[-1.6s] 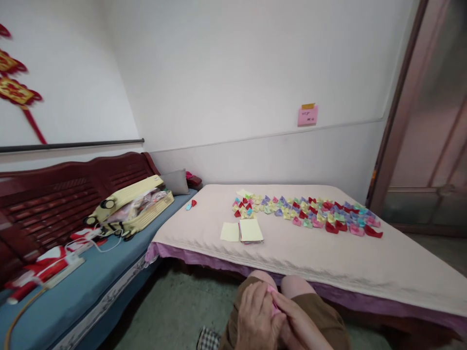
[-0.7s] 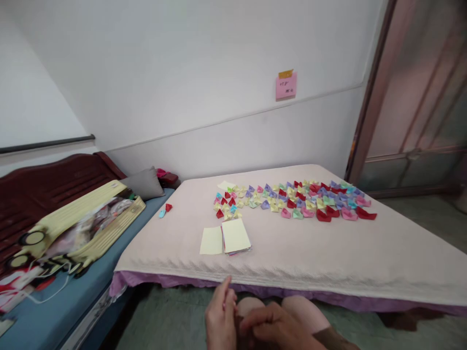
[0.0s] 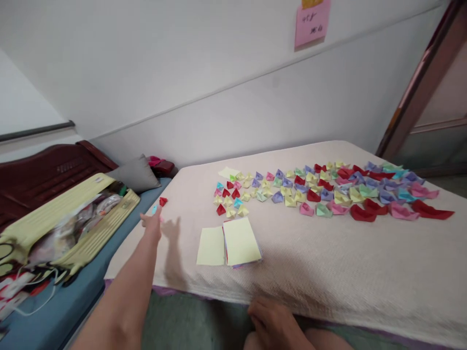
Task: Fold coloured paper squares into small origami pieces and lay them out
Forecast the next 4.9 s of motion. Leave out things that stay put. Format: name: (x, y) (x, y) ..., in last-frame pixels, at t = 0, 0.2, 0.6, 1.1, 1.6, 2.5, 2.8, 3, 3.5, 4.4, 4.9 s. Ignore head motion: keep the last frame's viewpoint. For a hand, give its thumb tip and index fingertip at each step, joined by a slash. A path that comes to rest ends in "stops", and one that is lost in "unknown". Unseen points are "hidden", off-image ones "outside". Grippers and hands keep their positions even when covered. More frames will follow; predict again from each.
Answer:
pale yellow paper sheet: (242, 241) (242, 241) (241, 241) (240, 242) (211, 267) hidden hidden hidden hidden hidden hidden
right hand: (259, 316)/(254, 327) (258, 315)/(255, 326) (258, 314)/(254, 326) (257, 311)/(252, 323) (260, 303)/(254, 309) unknown

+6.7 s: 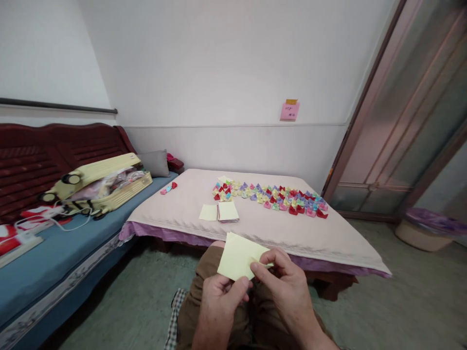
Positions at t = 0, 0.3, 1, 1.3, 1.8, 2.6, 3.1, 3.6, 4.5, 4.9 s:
pale yellow paper sheet: (242, 259) (242, 257) (237, 254) (246, 268) (246, 258) (246, 259) (247, 264) (245, 271) (246, 275) (247, 275)
left hand: (246, 275)/(251, 286) (244, 274)/(247, 283) (227, 260)/(229, 263) (228, 273)/(235, 269) (238, 279)/(244, 280) (241, 274)/(222, 250) (247, 282)/(250, 279) (238, 272)/(220, 245) (233, 275)/(224, 268) (231, 277)/(234, 284)
right hand: (254, 262)/(263, 273) (253, 262)/(259, 250) (261, 271)/(264, 242) (253, 280)/(247, 258) (253, 270)/(257, 277) (250, 266)/(261, 248) (257, 268)/(261, 256) (253, 272)/(257, 257) (257, 277)/(259, 281) (259, 282)/(254, 284)

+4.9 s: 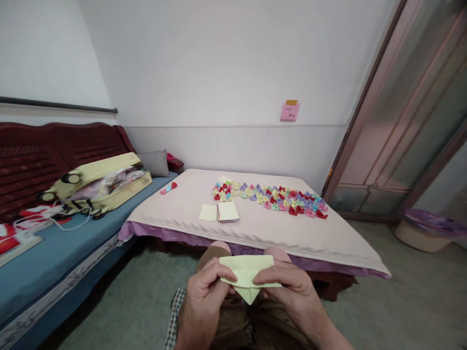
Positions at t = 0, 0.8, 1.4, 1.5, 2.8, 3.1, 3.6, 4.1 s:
pale yellow paper sheet: (247, 275) (244, 271) (244, 278) (243, 281) (243, 286) (240, 285) stops
left hand: (232, 277)/(235, 284) (232, 276)/(233, 266) (230, 263)/(230, 267) (230, 261)/(225, 266) (230, 272)/(231, 270) (228, 272)/(232, 270) (230, 268)/(233, 270) (234, 272)/(237, 278)
right hand: (259, 282)/(254, 284) (259, 272)/(252, 266) (260, 269)/(266, 284) (259, 275)/(271, 292) (244, 280)/(243, 269) (240, 282)/(238, 272) (241, 280)/(238, 272) (239, 284)/(236, 278)

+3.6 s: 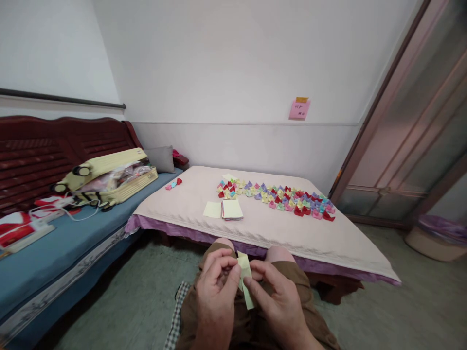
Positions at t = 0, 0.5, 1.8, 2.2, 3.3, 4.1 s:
pale yellow paper sheet: (245, 277) (244, 279) (246, 289) (253, 292) (254, 302) (255, 300)
left hand: (236, 264)/(239, 266) (241, 268)/(243, 274) (247, 271)/(241, 278) (236, 259)/(241, 270) (244, 272)/(244, 279) (249, 281)/(244, 287)
right hand: (247, 276)/(244, 268) (246, 280)/(242, 274) (249, 281)/(246, 272) (257, 280)/(251, 269) (256, 291)/(249, 272) (256, 287)/(250, 283)

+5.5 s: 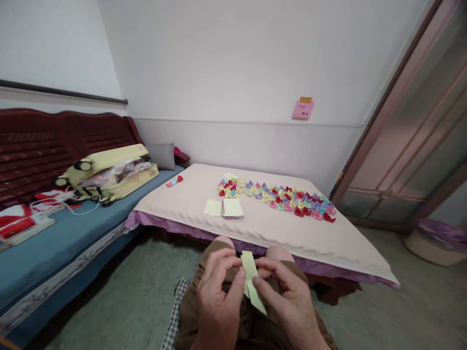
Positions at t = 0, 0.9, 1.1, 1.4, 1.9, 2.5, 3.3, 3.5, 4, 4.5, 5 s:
pale yellow paper sheet: (250, 281) (247, 278) (247, 278) (246, 282) (245, 287) (244, 287) (243, 290) (243, 291) (247, 288) (246, 291) (246, 298)
left hand: (240, 268)/(243, 266) (237, 273)/(243, 264) (237, 275)/(246, 268) (240, 268)/(245, 274) (241, 265)/(244, 274) (240, 264)/(241, 272) (240, 261)/(242, 272) (241, 262)/(242, 273) (243, 265)/(242, 273) (246, 271)/(238, 275) (247, 270)/(244, 275)
right hand: (255, 275)/(251, 265) (251, 279)/(244, 273) (250, 278)/(244, 273) (250, 278)/(245, 273) (249, 280)/(243, 270) (248, 281)/(242, 273) (248, 285)/(242, 272) (247, 285)/(243, 271) (251, 281)/(250, 268) (252, 284)/(256, 283) (254, 290)/(257, 292)

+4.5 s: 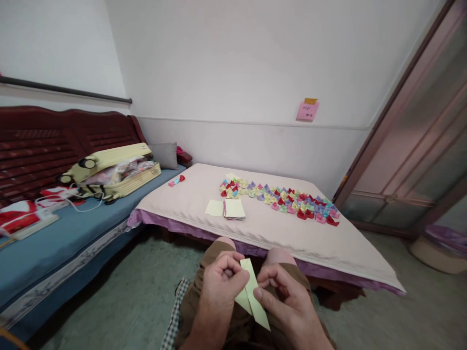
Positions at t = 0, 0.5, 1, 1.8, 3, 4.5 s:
pale yellow paper sheet: (250, 294) (249, 301) (258, 296) (260, 298) (262, 313) (260, 281)
left hand: (249, 273)/(241, 278) (251, 273)/(247, 277) (244, 265)/(246, 269) (247, 277)/(254, 279) (251, 282)/(246, 289) (246, 267)/(244, 275)
right hand: (256, 287)/(259, 287) (257, 293)/(261, 295) (264, 286)/(268, 286) (263, 291)/(268, 287) (263, 300)/(265, 291) (286, 284)/(285, 283)

